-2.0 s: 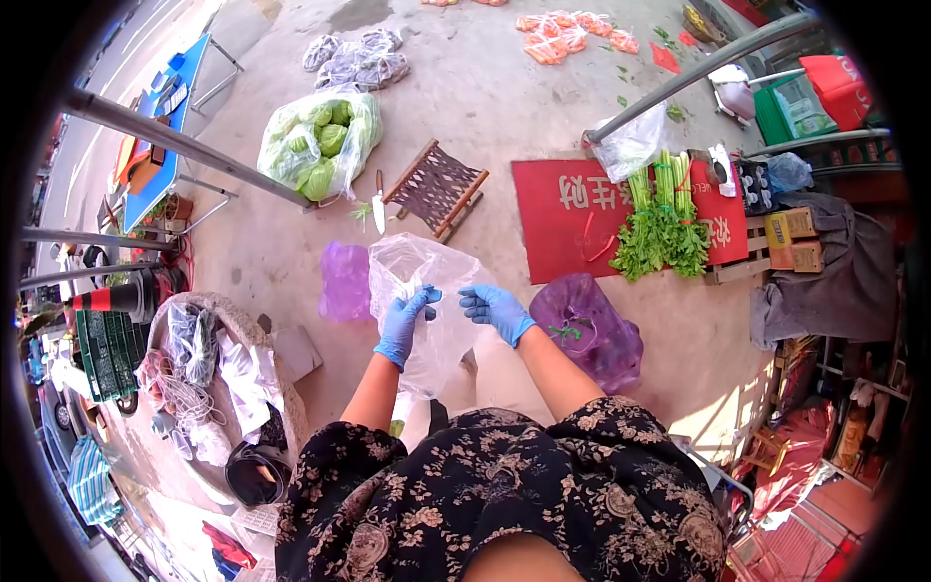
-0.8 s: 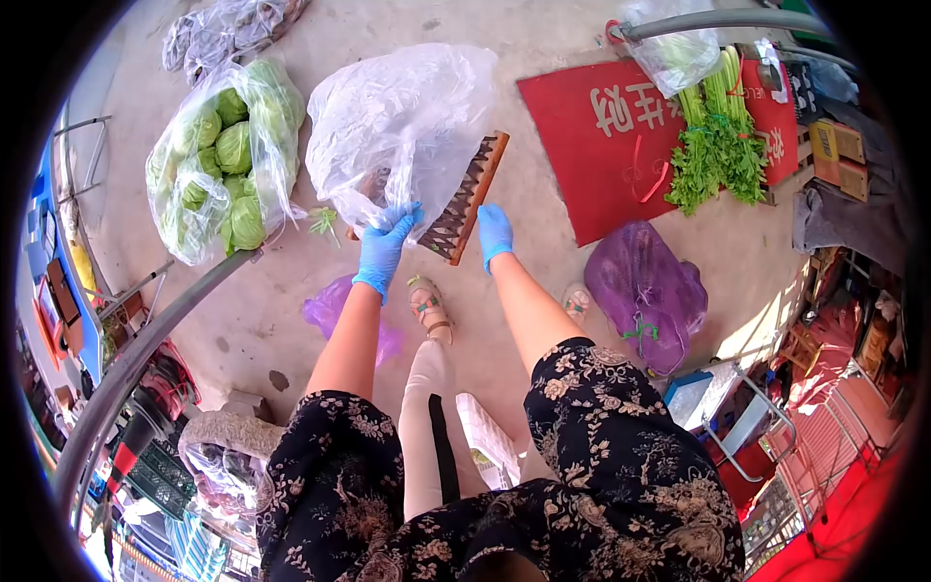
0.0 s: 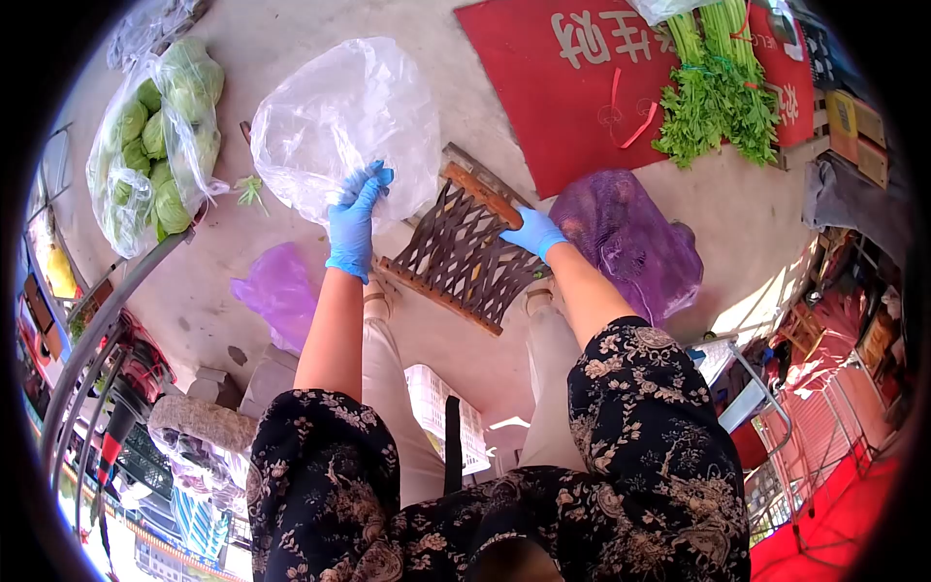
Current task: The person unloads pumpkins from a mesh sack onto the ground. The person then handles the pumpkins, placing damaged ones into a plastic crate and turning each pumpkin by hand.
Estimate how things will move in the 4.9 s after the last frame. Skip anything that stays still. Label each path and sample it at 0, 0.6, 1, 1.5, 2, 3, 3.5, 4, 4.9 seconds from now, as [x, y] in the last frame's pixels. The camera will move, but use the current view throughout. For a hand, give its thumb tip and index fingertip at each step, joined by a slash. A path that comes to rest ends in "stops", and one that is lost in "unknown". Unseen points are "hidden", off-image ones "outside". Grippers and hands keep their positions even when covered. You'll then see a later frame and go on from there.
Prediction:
clear plastic bag: [346, 128] [434, 206] [452, 196] [386, 148] [454, 179] [493, 150] [493, 135] [512, 141] [504, 154]
wooden folding stool: [463, 250] [458, 352] [490, 327] stops
left hand: [376, 180]/[379, 165] [428, 261]/[433, 247] [427, 274]/[436, 259] [451, 356]/[458, 341] [422, 348]/[427, 335] [463, 358]/[458, 324] [528, 278]/[518, 232] [561, 277]/[557, 230] [561, 340]/[577, 334]
right hand: [503, 234]/[512, 219] [468, 369]/[469, 356] [441, 310]/[447, 316] [447, 340]/[441, 328] [558, 335]/[552, 337] [595, 332]/[611, 305] [632, 315]/[646, 305] [660, 318]/[663, 309] [641, 338]/[645, 327]

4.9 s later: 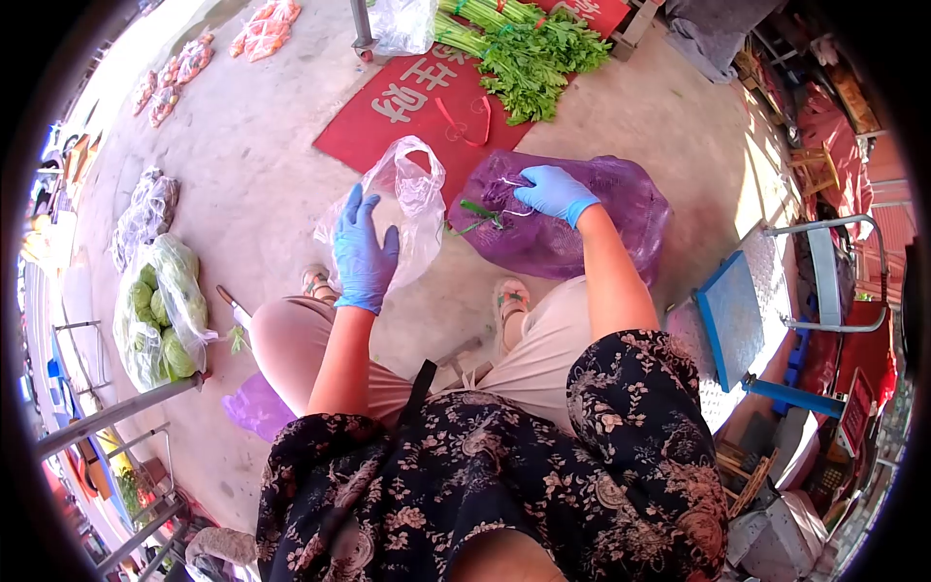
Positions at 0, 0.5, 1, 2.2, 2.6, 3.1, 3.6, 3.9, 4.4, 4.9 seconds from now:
clear plastic bag: [396, 211] [334, 182] stops
purple mesh sack: [560, 214] [555, 213] [547, 217] [557, 222] [554, 221] [552, 222] [542, 240] [536, 246] [538, 257] [523, 249]
left hand: [390, 229]/[376, 198] [463, 283]/[459, 276] [418, 336]/[413, 334] [446, 326]/[439, 315] [450, 307]/[445, 294] [485, 268]/[481, 268] [528, 262]/[514, 237] [522, 279]/[509, 236] [496, 262]/[480, 237] [466, 222]/[468, 223]
right hand: [517, 190]/[526, 187] [549, 225]/[554, 228] [557, 228]/[566, 232] [535, 272]/[543, 262] [543, 186]/[552, 185] [587, 202]/[590, 199] [630, 230]/[646, 240] [636, 226]/[648, 235] [647, 231]/[643, 236] [620, 174]/[611, 178]

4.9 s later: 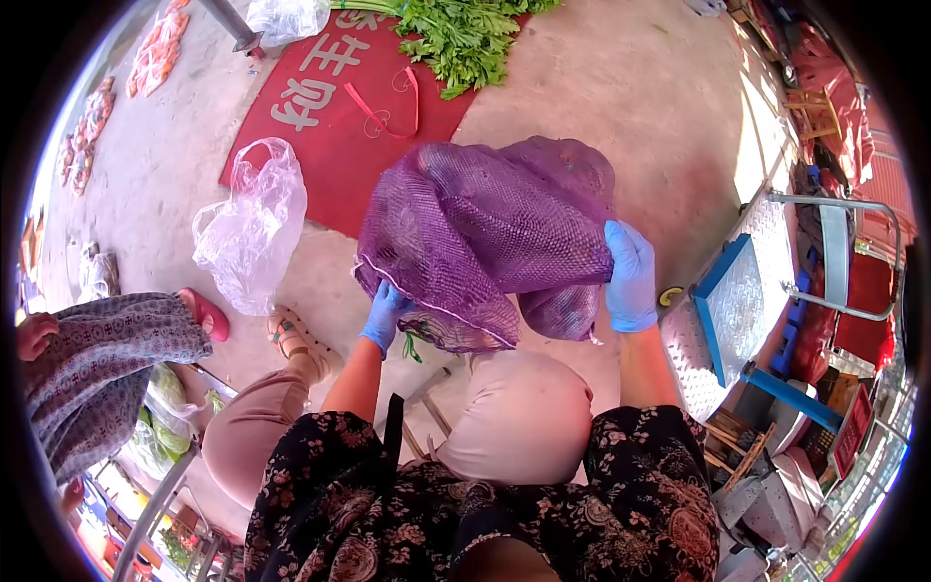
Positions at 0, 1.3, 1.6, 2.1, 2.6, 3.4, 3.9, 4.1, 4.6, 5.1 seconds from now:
purple mesh sack: [487, 237] [499, 210] [514, 211] [508, 208] [492, 216] [483, 235] [451, 245] [424, 273] [335, 315] [345, 271]
left hand: [399, 279]/[404, 270] [482, 246]/[472, 224] [483, 269]/[479, 251] [477, 248]/[476, 241] [437, 278]/[433, 262] [420, 292]/[414, 283] [424, 313]/[388, 287] [432, 350]/[370, 299] [411, 285]/[394, 261] [351, 308]/[356, 299]
right hand: [610, 230]/[594, 228] [626, 211]/[621, 219] [606, 270]/[617, 266] [621, 278]/[628, 282] [626, 245]/[619, 240] [718, 175]/[709, 174] [589, 193]/[584, 189] [556, 203]/[550, 204] [308, 400]/[321, 386] [489, 308]/[496, 280]

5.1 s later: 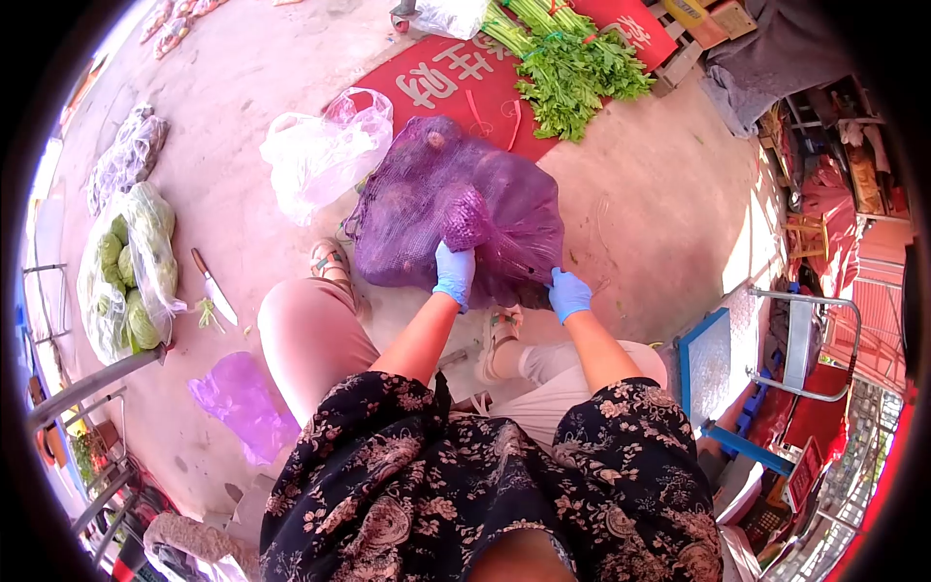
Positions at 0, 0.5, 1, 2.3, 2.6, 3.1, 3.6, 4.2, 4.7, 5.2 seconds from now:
purple mesh sack: [458, 211] [505, 224] [558, 214] [487, 224] [477, 207] [497, 186] [592, 201] [542, 217] [525, 207] [509, 188]
left hand: [468, 233]/[471, 230] [589, 250]/[593, 220] [654, 237]/[652, 219] [520, 217]/[519, 197] [544, 215]/[551, 197] [605, 191]/[598, 177] [688, 222]/[684, 204] [573, 292]/[560, 221] [551, 223]/[547, 223] [532, 207]/[525, 201]
right hand: [548, 285]/[558, 267] [601, 221]/[601, 215] [646, 197]/[648, 185] [567, 271]/[601, 230] [505, 251]/[533, 198] [544, 214]/[556, 186] [634, 209]/[642, 191] [595, 226]/[587, 218] [541, 284]/[560, 250] [512, 226]/[516, 207]

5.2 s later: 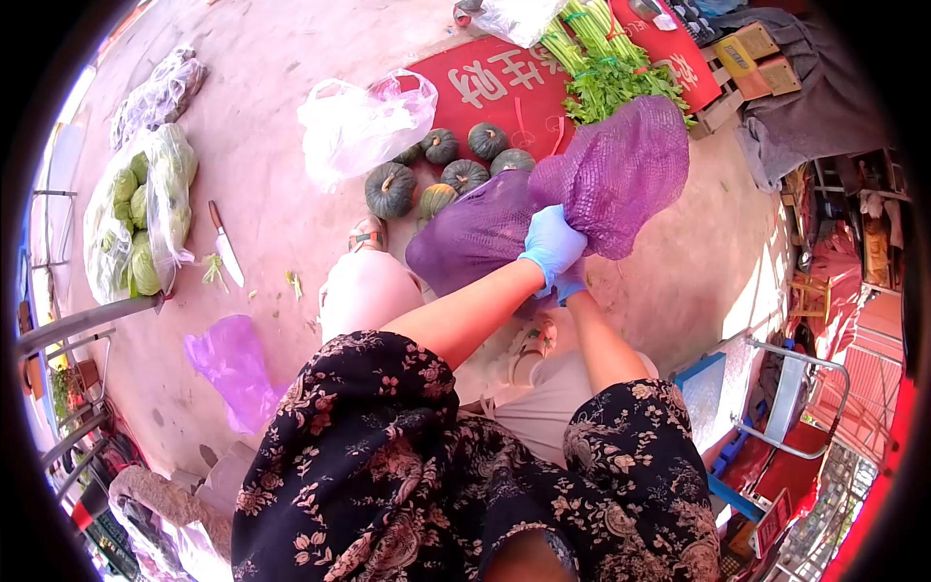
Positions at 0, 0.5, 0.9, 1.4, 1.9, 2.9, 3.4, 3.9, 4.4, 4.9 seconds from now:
purple mesh sack: [553, 204] [560, 192] [590, 232] [566, 236] [552, 231] [548, 237] [502, 191] [506, 233] [505, 225] [503, 263]
rotten yellow-brown pumpkin: [436, 202] [436, 202] [436, 202] [436, 202] [436, 202] [443, 228] [444, 222] [442, 221] [432, 195] [462, 206]
left hand: [578, 228]/[571, 220] [598, 234]/[590, 224] [605, 313]/[604, 302] [578, 322]/[577, 292] [537, 312]/[531, 296] [423, 229]/[425, 238] [434, 221]/[417, 231] [432, 222]/[426, 236] [421, 204]/[422, 200] [394, 207]/[435, 182]
right hand: [545, 240]/[551, 222] [572, 254]/[590, 230] [596, 255]/[602, 239] [578, 270]/[569, 263] [574, 271]/[565, 264] [559, 274]/[566, 262] [513, 186]/[503, 187] [470, 221]/[481, 207] [470, 208]/[473, 199] [550, 218]/[509, 191]

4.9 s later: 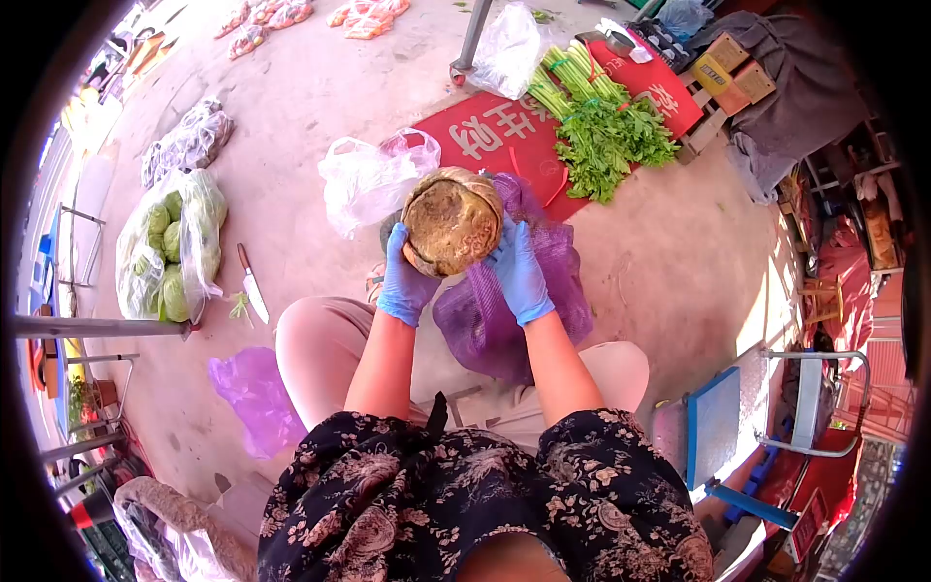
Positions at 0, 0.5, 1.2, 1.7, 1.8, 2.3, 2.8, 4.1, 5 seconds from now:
rotten yellow-brown pumpkin: [451, 221] [407, 332] [221, 439] [213, 495] [216, 499] [257, 467] [241, 462] [251, 425] [266, 423]
left hand: [397, 223]/[430, 207] [327, 350]/[398, 309] [199, 476]/[210, 432] [210, 523]/[208, 485] [214, 524]/[216, 489] [259, 479]/[267, 451] [250, 476]/[254, 450] [255, 428]/[269, 419] [286, 424]/[294, 417]
right hand: [523, 224]/[492, 210] [500, 338]/[437, 298] [233, 406]/[220, 397] [206, 457]/[207, 459] [209, 463]/[208, 463] [252, 424]/[253, 429] [248, 417]/[254, 419] [252, 414]/[255, 418] [259, 405]/[270, 410]

